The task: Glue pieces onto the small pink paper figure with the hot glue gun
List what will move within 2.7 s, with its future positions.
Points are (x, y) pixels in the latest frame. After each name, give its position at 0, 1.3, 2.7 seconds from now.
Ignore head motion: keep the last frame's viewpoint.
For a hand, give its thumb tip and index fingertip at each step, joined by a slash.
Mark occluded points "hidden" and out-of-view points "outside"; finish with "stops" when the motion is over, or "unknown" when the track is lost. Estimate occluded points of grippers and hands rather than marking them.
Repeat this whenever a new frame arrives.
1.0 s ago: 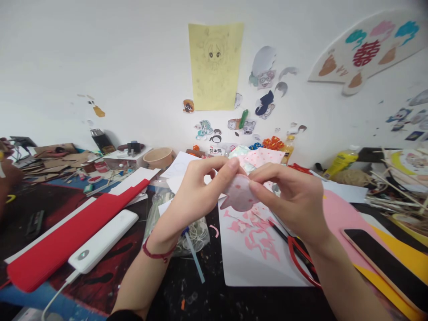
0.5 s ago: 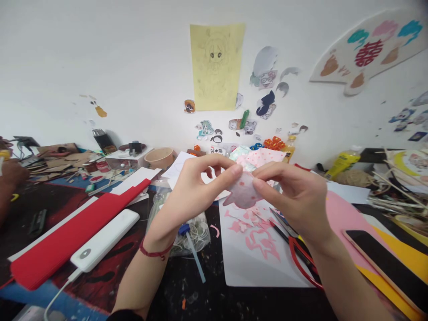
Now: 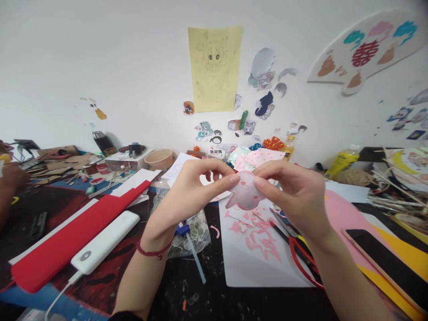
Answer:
left hand: (242, 176)/(236, 187) (244, 167)/(242, 179) (220, 157)/(219, 167)
right hand: (254, 179)/(257, 185) (244, 186)/(245, 192) (245, 197)/(249, 206)

